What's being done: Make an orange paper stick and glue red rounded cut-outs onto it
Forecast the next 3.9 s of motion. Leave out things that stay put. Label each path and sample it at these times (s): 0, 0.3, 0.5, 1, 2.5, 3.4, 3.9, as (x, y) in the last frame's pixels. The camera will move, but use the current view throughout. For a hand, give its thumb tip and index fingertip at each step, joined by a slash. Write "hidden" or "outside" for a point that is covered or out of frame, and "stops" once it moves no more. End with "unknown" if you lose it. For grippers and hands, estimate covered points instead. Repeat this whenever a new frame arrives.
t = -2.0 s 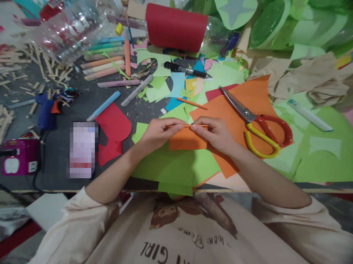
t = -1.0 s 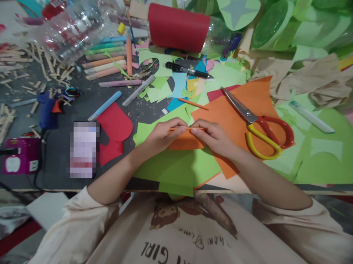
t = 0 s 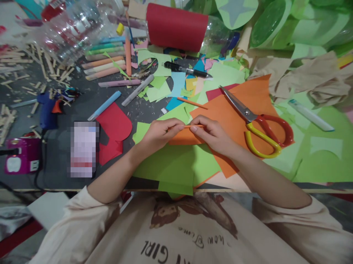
orange paper piece rolled into a stick: (186, 135) (185, 132) (186, 132) (186, 133) (186, 128) (181, 128) (183, 135)
left hand: (184, 125)/(183, 131) (185, 127)/(186, 128) (185, 127)/(186, 127) (186, 125)/(184, 131) (184, 125)/(185, 126) (187, 124)/(177, 126) (190, 130)/(182, 133)
right hand: (188, 127)/(192, 132) (187, 128)/(192, 131) (188, 126)/(193, 133) (188, 127)/(190, 134) (189, 125)/(192, 131) (182, 138)/(189, 141) (181, 137)/(185, 139)

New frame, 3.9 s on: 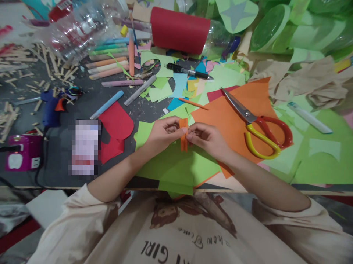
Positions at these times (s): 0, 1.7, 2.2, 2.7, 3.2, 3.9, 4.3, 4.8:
orange paper piece rolled into a stick: (184, 135) (197, 118) (198, 118) (201, 113) (204, 109) (204, 109) (202, 110) (198, 116)
blue hot glue gun: (53, 102) (53, 102) (54, 98) (59, 59) (157, 103) (162, 106) stops
left hand: (191, 129)/(183, 132) (62, 89)/(47, 69) (77, 104)/(63, 107) (106, 98)/(57, 63) (157, 118)/(145, 96) (157, 120)/(149, 101) (155, 119)/(150, 101) (156, 117)/(148, 96)
right hand: (183, 137)/(186, 139) (199, 119)/(201, 120) (199, 119)/(201, 121) (201, 114)/(206, 116) (203, 108)/(210, 112) (204, 108)/(210, 112) (201, 110)/(208, 114) (195, 118)/(202, 119)

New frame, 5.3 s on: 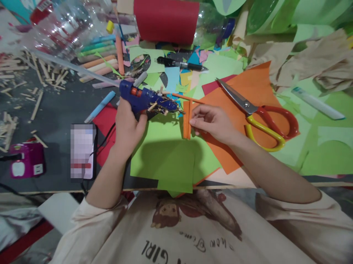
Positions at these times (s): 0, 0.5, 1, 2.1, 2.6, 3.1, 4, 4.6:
blue hot glue gun: (143, 99) (140, 97) (135, 95) (137, 95) (34, 82) (51, 107) stops
left hand: (146, 114)/(133, 91) (142, 112)/(126, 84) (142, 110)/(122, 80) (140, 110)/(128, 90) (80, 110)/(54, 100) unknown

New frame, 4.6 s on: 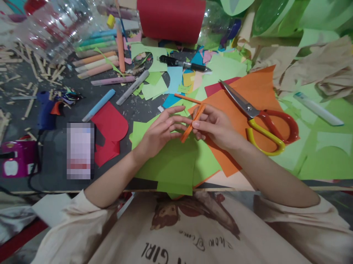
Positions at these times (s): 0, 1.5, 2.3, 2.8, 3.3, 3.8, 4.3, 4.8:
orange paper piece rolled into a stick: (193, 122) (186, 126) (187, 126) (187, 128) (185, 129) (181, 125) (180, 127) (181, 128)
left hand: (176, 119)/(183, 111) (181, 129)/(175, 129) (179, 129)/(170, 128) (182, 131)/(177, 131) (180, 132)/(178, 110) (180, 132)/(178, 117) (181, 131)/(181, 129) (181, 136)/(185, 130)
right hand: (189, 123)/(195, 118) (185, 128)/(189, 130) (187, 128)/(190, 129) (185, 130)/(188, 131) (184, 131)/(186, 131) (184, 129)/(185, 129) (186, 132)/(181, 121) (186, 132)/(183, 127)

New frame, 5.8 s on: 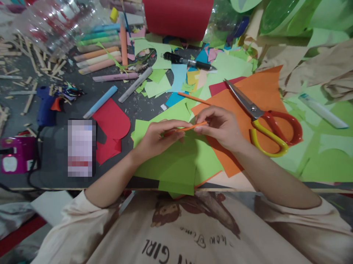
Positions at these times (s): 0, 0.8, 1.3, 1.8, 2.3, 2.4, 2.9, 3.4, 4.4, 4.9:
left hand: (185, 135)/(192, 129) (184, 129)/(186, 123) (185, 133)/(185, 122) (185, 130)/(186, 126) (185, 128)/(184, 120) (185, 128)/(184, 118) (184, 127)/(186, 122) (184, 128)/(186, 123) (184, 127)/(186, 125) (182, 127)/(184, 121)
right hand: (193, 129)/(199, 126) (207, 113)/(218, 111) (223, 100)/(217, 119) (190, 127)/(189, 128) (193, 125)/(192, 127) (194, 124)/(194, 125) (194, 123)/(194, 126) (193, 122)/(194, 126) (193, 123)/(188, 128) (196, 132)/(190, 123)

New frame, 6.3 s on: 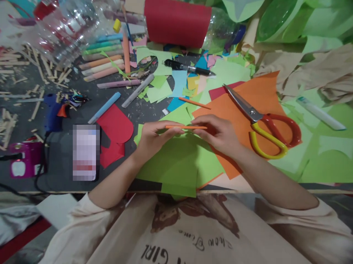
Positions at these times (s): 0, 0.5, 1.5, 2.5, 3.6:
orange paper piece rolled into a stick: (186, 128) (214, 96) (196, 135) (188, 120) hidden
red rounded paper cut-out: (117, 123) (117, 123) (117, 123) (115, 120) (192, 123)
left hand: (183, 127)/(183, 132) (170, 122)/(184, 130) (183, 134)/(187, 126) (119, 133)/(114, 121) (177, 111)/(169, 114)
right hand: (195, 129)/(191, 127) (224, 103)/(216, 110) (211, 112)/(214, 132) (211, 110)/(204, 110) (226, 118)/(199, 114)

